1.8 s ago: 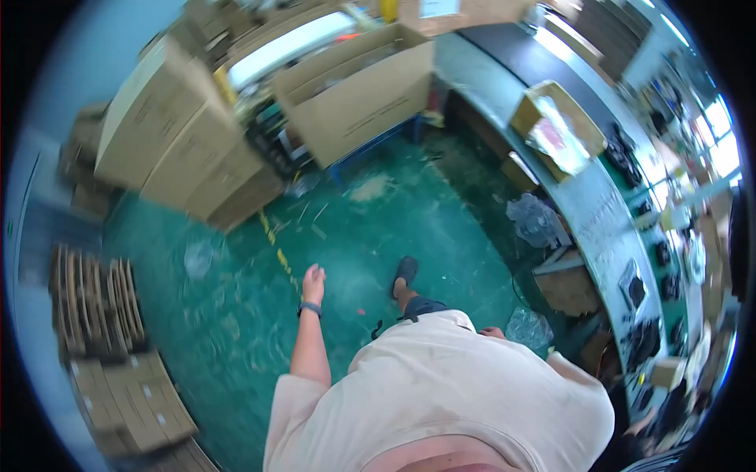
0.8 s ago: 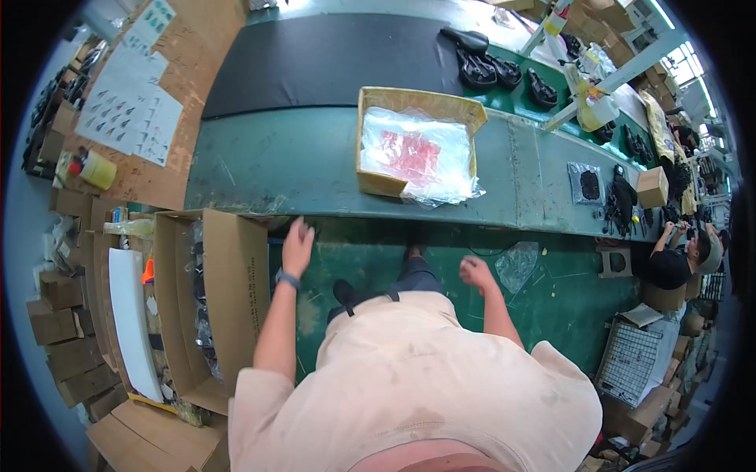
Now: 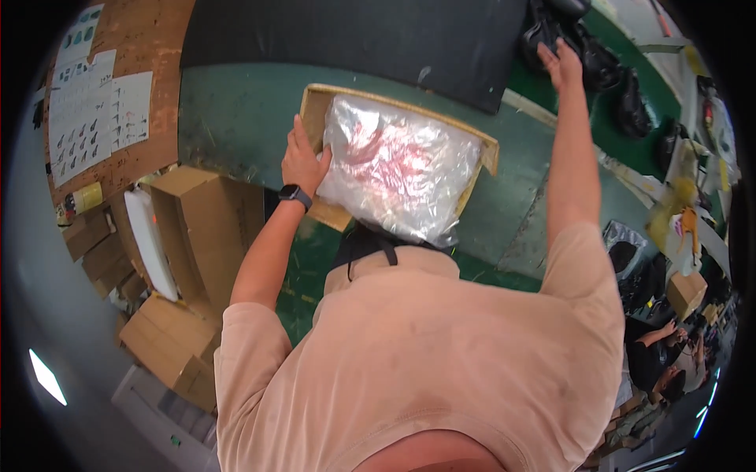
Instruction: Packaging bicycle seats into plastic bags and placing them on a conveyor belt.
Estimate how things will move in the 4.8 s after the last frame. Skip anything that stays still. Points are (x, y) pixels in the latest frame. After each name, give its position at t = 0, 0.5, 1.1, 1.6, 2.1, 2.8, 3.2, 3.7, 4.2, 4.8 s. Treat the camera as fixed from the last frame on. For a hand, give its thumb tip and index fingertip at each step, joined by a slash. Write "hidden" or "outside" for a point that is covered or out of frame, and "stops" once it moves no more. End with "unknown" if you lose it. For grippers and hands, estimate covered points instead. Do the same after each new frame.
black bicycle seat: (546, 35) (535, 133) (503, 207) (477, 264) (486, 235) (436, 214) (436, 191) (432, 159) (351, 70) (227, 153)
black bicycle seat: (599, 65) (599, 65) (599, 65) (599, 65) (599, 65) (599, 65) (599, 65) (599, 65) (599, 65) (552, 83)
clear plastic bag: hidden hidden hidden (417, 143) (397, 146) (398, 220) (403, 233) (376, 147) (318, 72) (227, 151)
left hand: (325, 147)/(295, 117) (381, 169)/(370, 137) (423, 171)/(432, 155) (450, 186)/(450, 187) (426, 240)/(425, 236) (410, 282)/(411, 273) (369, 273)/(374, 279) (277, 173)/(294, 166) (164, 106)/(173, 95) (423, 158)/(422, 155)
right hand: (555, 40)/(556, 41) (565, 164)/(538, 145) (480, 242)/(514, 236) (466, 286)/(455, 284) (465, 295)/(459, 266) (420, 312)/(413, 286) (403, 287)/(399, 266) (406, 244)/(418, 206) (526, 56)/(525, 51) (582, 112)/(556, 95)

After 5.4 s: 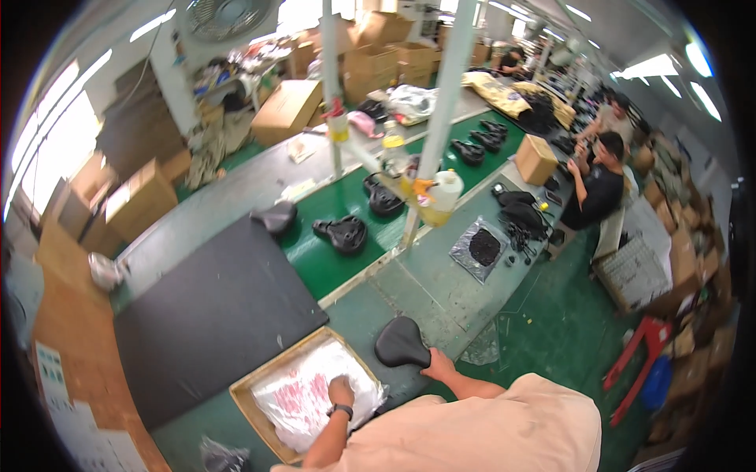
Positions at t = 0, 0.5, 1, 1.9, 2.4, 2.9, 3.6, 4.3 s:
black bicycle seat: (402, 342) (398, 343) (330, 388) (292, 429) (274, 375) (216, 402) (232, 413) (232, 413)
black bicycle seat: (344, 232) (344, 232) (344, 232) (344, 232) (344, 232) (344, 232) (340, 263) (403, 348)
clear plastic bag: (314, 395) (317, 395) (309, 425) (273, 434) (264, 366) (215, 400) (232, 412) (232, 412)
left hand: (347, 378)/(348, 379) (325, 399)/(323, 403) (345, 409)/(348, 408) (243, 433)/(251, 432) (279, 420)/(286, 410) (228, 431)/(231, 433) (347, 385)/(342, 389) (363, 379)/(360, 381)
right hand: (422, 371)/(431, 348) (422, 367)/(411, 368) (371, 421)/(353, 408) (333, 450)/(307, 422) (317, 423)/(306, 398) (366, 323)/(363, 313) (359, 268)/(348, 278) (425, 376)/(432, 344)

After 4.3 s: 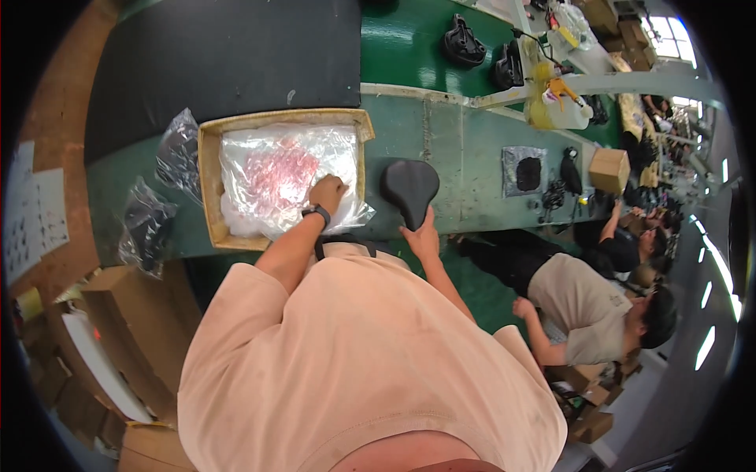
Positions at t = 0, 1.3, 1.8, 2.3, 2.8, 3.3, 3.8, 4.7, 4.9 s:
black bicycle seat: (410, 189) (388, 205) (286, 179) (358, 153) (353, 162) (277, 174) (431, 157) (291, 70) (244, 88)
black bicycle seat: (464, 44) (464, 44) (464, 44) (464, 44) (464, 44) (464, 44) (464, 44) (464, 44) (408, 41)
clear plastic bag: (292, 177) (286, 181) (262, 217) (285, 192) (261, 206) (298, 240) (327, 187) (285, 70) (244, 85)
left hand: (343, 189)/(338, 189) (300, 201)/(300, 204) (280, 231)/(285, 230) (227, 218)/(231, 215) (200, 246)/(201, 246) (287, 247)/(289, 242) (257, 174)/(270, 165) (251, 46)/(254, 51) (275, 117)/(274, 114)
right hand: (402, 229)/(430, 205) (378, 253)/(376, 235) (294, 238)/(287, 218) (345, 224)/(347, 198) (343, 246)/(350, 208) (304, 269)/(291, 226) (423, 220)/(403, 200) (413, 30)/(421, 32) (422, 16)/(422, 23)

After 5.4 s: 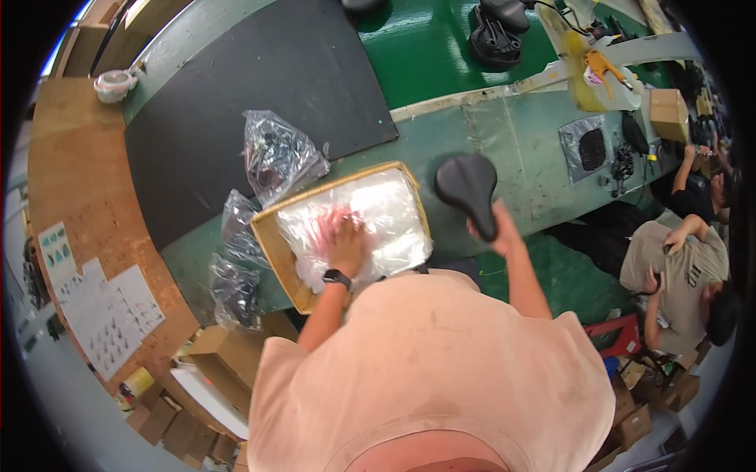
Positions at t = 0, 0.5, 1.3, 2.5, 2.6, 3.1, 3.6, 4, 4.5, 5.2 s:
black bicycle seat: (468, 189) (471, 226) (360, 275) (431, 148) (448, 113) (357, 135) (172, 199) stops
black bicycle seat: (494, 42) (494, 42) (494, 42) (494, 42) (494, 42) (494, 42) (451, 46) (458, 160) (475, 220) (495, 255)
clear plastic bag: (352, 231) (352, 225) (326, 289) (382, 223) (375, 206) (341, 129) (172, 201) stops
left hand: (364, 244)/(362, 224) (406, 222)/(403, 221) (364, 292)/(364, 287) (381, 231)/(392, 231) (280, 208)/(290, 197) (346, 133)/(349, 126) (214, 213)/(214, 210) (410, 218)/(405, 216) (392, 210)/(391, 212) (344, 230)/(345, 233)
right hand: (499, 199)/(479, 205) (470, 257)/(500, 231) (387, 321)/(375, 299) (438, 224)/(423, 206) (453, 189)/(431, 174) (374, 159)/(372, 112) (459, 30)/(469, 39) (501, 160)/(472, 156) (461, 256)/(487, 240) (480, 296)/(480, 279)

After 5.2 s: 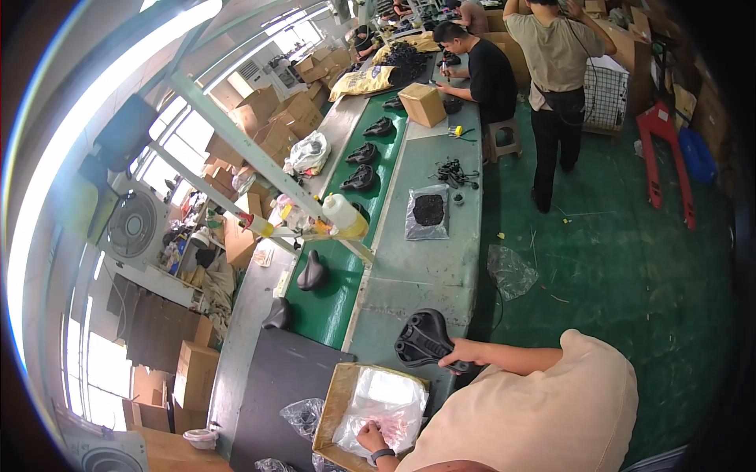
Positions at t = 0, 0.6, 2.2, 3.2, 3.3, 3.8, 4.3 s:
black bicycle seat: (425, 339) (399, 361) (311, 414) (295, 431) stops
black bicycle seat: (311, 273) (311, 273) (311, 273) (306, 308) (324, 315) (409, 352) (415, 357)
clear plastic bag: (380, 413) (398, 416) (312, 413) (295, 428) stops
left hand: (371, 421)/(376, 423) (412, 385)/(409, 385) (309, 430)/(311, 428) (397, 382)/(395, 386) (398, 381)/(397, 387) (403, 387)/(406, 390) (411, 401)/(398, 403)
right hand: (440, 364)/(437, 357) (455, 362)/(435, 361) (353, 390)/(345, 390) (323, 302)/(331, 302) (340, 305)/(351, 303) (445, 347)/(441, 330) (434, 324)/(411, 323)

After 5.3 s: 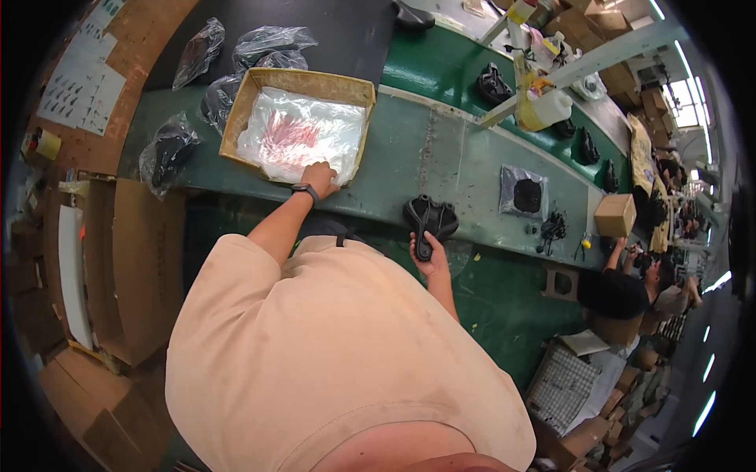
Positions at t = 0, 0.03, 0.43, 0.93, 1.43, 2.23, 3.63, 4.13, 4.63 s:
black bicycle seat: (430, 222) (429, 222) (429, 213) (407, 137) (209, 133) (134, 203) (131, 154) (167, 175) (203, 214)
clear plastic bag: (301, 136) (301, 136) (304, 136) (266, 171) (157, 235) (115, 253) (109, 200) (113, 198) (177, 205)
left hand: (335, 187)/(335, 176) (335, 186)/(334, 177) (313, 151)/(313, 154) (213, 143)/(223, 137) (132, 227)/(134, 223) (127, 251)/(130, 250) (126, 186)/(128, 190) (107, 173)/(107, 175) (141, 202)/(148, 203)
right hand: (431, 230)/(418, 231) (429, 230)/(416, 231) (417, 219)/(411, 223) (384, 198)/(371, 165) (183, 212)/(186, 204) (112, 241)/(120, 237) (112, 189)/(121, 182) (134, 220)/(146, 204) (197, 248)/(224, 215)

